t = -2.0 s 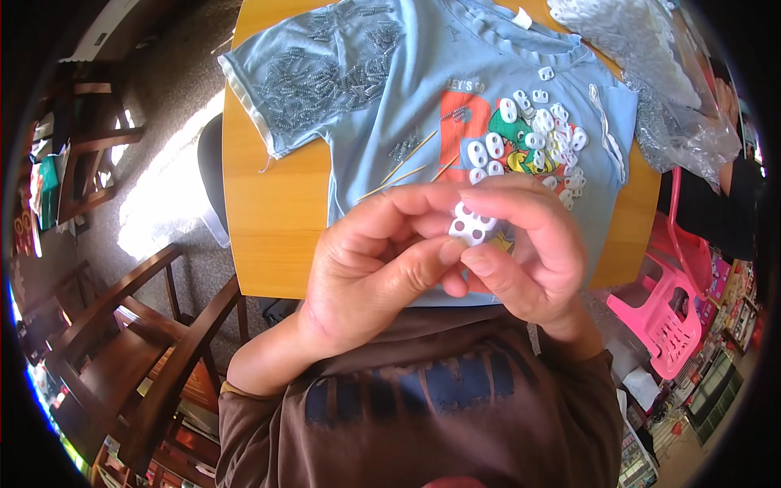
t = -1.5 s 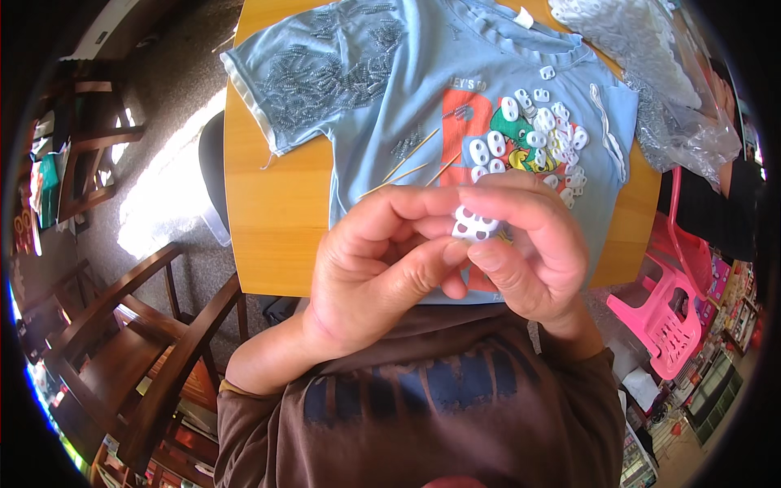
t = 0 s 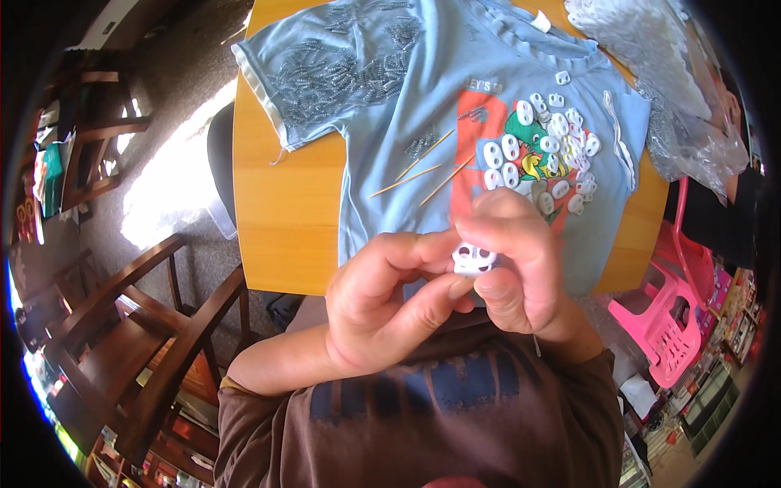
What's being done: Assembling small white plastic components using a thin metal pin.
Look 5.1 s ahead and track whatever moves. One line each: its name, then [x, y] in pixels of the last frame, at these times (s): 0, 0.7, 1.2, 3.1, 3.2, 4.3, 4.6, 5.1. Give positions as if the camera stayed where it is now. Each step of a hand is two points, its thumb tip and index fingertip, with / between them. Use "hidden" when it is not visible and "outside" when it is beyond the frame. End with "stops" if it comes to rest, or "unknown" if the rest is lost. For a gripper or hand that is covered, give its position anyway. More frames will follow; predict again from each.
white plastic cord lock: [473, 259] [453, 273] [452, 268] hidden hidden hidden hidden hidden
left hand: [454, 293]/[452, 245] [442, 307]/[430, 265] [444, 303]/[431, 258] [181, 220]/[172, 206] [175, 220]/[169, 210] [186, 122]/[176, 105] [239, 119]/[231, 99] [306, 106]/[311, 82]
right hand: [465, 279]/[463, 221] [449, 299]/[438, 245] [449, 279]/[441, 243] [535, 214]/[528, 161] [538, 203]/[529, 154] [558, 181]/[566, 163] stops

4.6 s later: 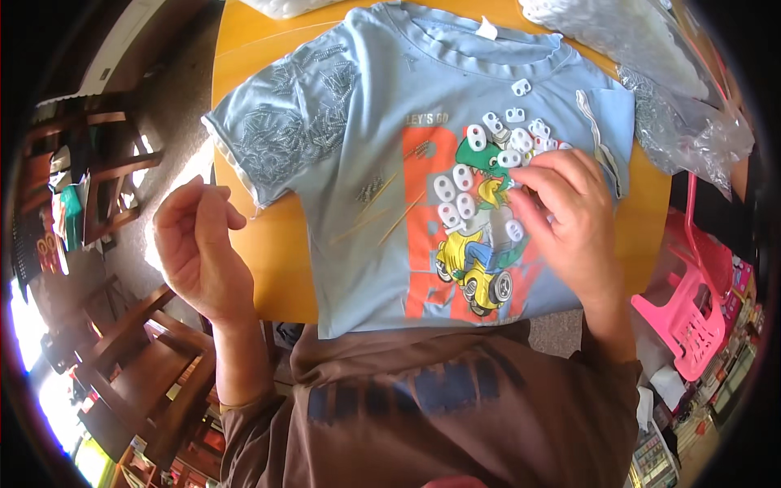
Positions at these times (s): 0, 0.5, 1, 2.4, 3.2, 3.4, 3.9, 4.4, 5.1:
white two-hole plastic insert: hidden hidden hidden [450, 252] [447, 252] [446, 250] [442, 248] [441, 241] [422, 280]
left hand: [208, 199]/[199, 184] [255, 182]/[250, 165] [383, 167]/[393, 151] [421, 255]/[425, 243] [416, 251]/[418, 243] [417, 250]/[419, 244] [413, 247]/[414, 239] [417, 243]/[418, 237] [404, 262]/[407, 254]
right hand: [521, 195]/[527, 183] [526, 196]/[523, 182] [528, 193]/[525, 175] [472, 249]/[457, 241] [468, 249]/[453, 240] [466, 247]/[451, 238] [462, 237]/[445, 232] [466, 242]/[453, 232] [446, 276]/[427, 253]

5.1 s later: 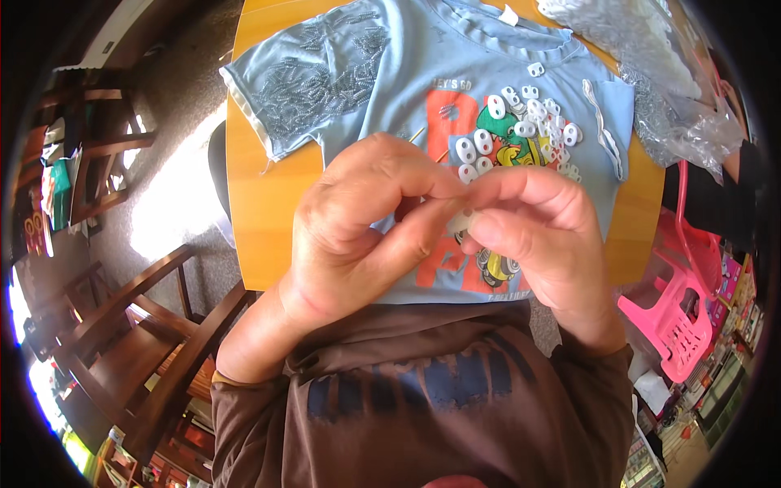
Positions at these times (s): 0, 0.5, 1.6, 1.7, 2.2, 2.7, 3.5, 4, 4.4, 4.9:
white two-hole plastic insert: [460, 224] [462, 255] [461, 375] [462, 376] [448, 387] [452, 385] [454, 375] [431, 329] [420, 329] [417, 337]
thin metal spring pin: hidden [473, 244] [467, 371] [468, 371] [462, 389] [462, 388] [459, 376] [447, 327] [433, 326] [431, 334]
left hand: [439, 208]/[447, 196] [446, 288]/[438, 253] [439, 372]/[455, 386] [442, 372]/[454, 381] [433, 391]/[442, 378] [437, 388]/[447, 379] [433, 377]/[444, 372] [422, 333]/[426, 321] [405, 332]/[414, 315] [402, 341]/[411, 323]
right hand: [486, 217]/[464, 198] [494, 250]/[479, 236] [474, 378]/[471, 369] [476, 379]/[473, 369] [478, 387]/[476, 384] [471, 388]/[471, 384] [467, 375]/[474, 377] [467, 329]/[477, 320] [476, 181]/[480, 164] [473, 170]/[464, 155]

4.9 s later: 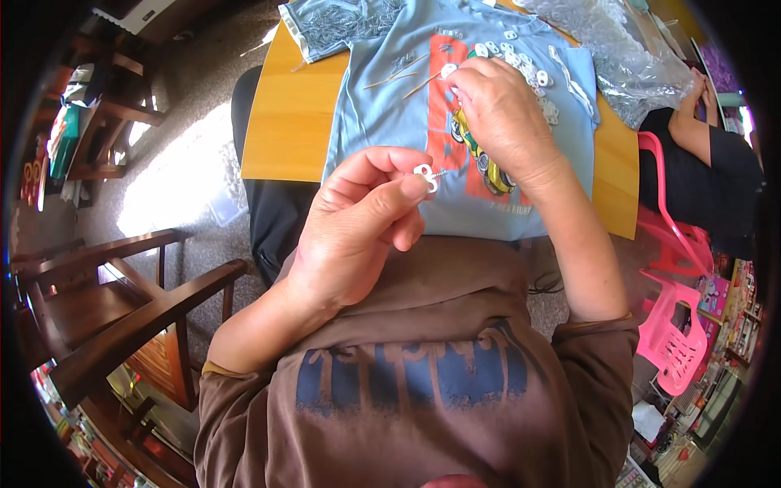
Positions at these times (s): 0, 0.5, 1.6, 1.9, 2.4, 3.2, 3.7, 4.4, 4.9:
white two-hole plastic insert: [425, 178] [424, 176] [435, 196] [434, 194] [436, 199] [437, 203] [440, 208] [449, 202] [456, 205]
thin metal spring pin: [441, 173] [440, 171] [449, 191] [447, 191] [449, 195] [451, 200] [454, 205] hidden hidden
white oval plastic shell: [456, 89] [479, 114] [461, 182] [459, 183] [456, 184] [465, 199] [465, 203] [461, 198] [467, 195]
left hand: [410, 179]/[419, 162] [407, 177]/[413, 167] [426, 199]/[422, 185] [425, 197]/[422, 186] [426, 198]/[425, 191] [427, 203]/[426, 195] [431, 209]/[430, 198] [442, 209]/[439, 190] [435, 211]/[440, 186]
right hand: [466, 91]/[459, 79] [488, 112]/[483, 100] [483, 189]/[486, 171] [481, 199]/[476, 174] [477, 195]/[476, 176] [491, 192]/[487, 159] [485, 194]/[479, 161] [474, 194]/[474, 172] [457, 219]/[466, 165]

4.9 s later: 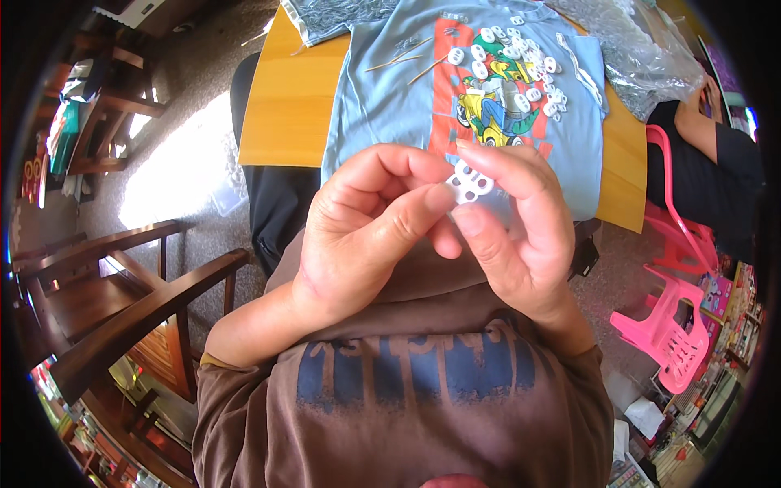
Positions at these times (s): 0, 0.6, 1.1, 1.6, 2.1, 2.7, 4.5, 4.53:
white two-hole plastic insert: [463, 190] [479, 213] [474, 215] [467, 207] [469, 215] [472, 219] [461, 224] [461, 224]
white oval plastic shell: [475, 178] [484, 199] [478, 206] [469, 193] [471, 205] [473, 205] [458, 205] [458, 205]
left hand: [440, 196]/[445, 170] [452, 231]/[466, 188] [447, 230]/[460, 204] [451, 224]/[449, 178] [455, 235]/[448, 188] [465, 238]/[468, 181] [449, 237]/[447, 182] [451, 239]/[450, 183]
right hand: [463, 206]/[473, 148] [467, 231]/[475, 168] [469, 231]/[467, 182] [486, 196]/[467, 160] [479, 218]/[481, 184] [485, 220]/[480, 186] [474, 231]/[464, 165] [471, 234]/[465, 166]

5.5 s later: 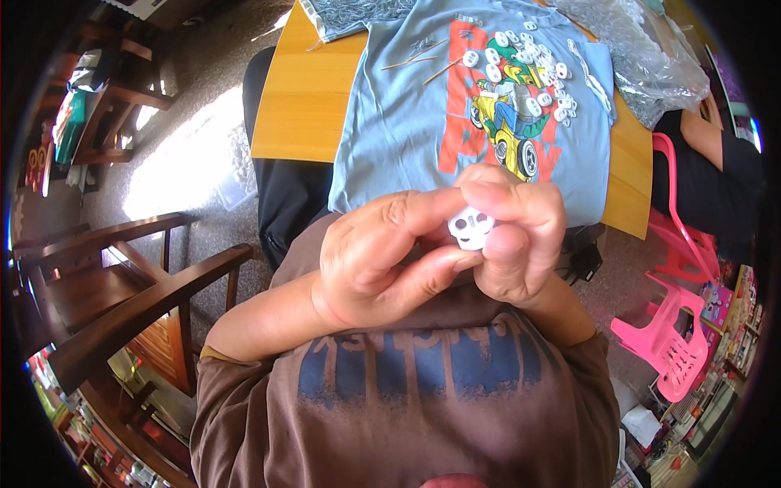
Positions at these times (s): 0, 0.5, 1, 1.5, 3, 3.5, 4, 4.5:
left hand: [466, 256]/[464, 195] [459, 249]/[454, 193] [450, 240]/[452, 193] [198, 125]/[201, 103] [509, 95]/[528, 85] [532, 61]/[550, 54] [530, 50]/[540, 44] [556, 76]/[566, 55]
right hand: [479, 249]/[477, 191] [470, 233]/[471, 187] [475, 229]/[471, 184] [482, 146]/[477, 103] [606, 57]/[598, 51] [588, 58]/[584, 50] [584, 58]/[582, 52] [581, 73]/[573, 64]

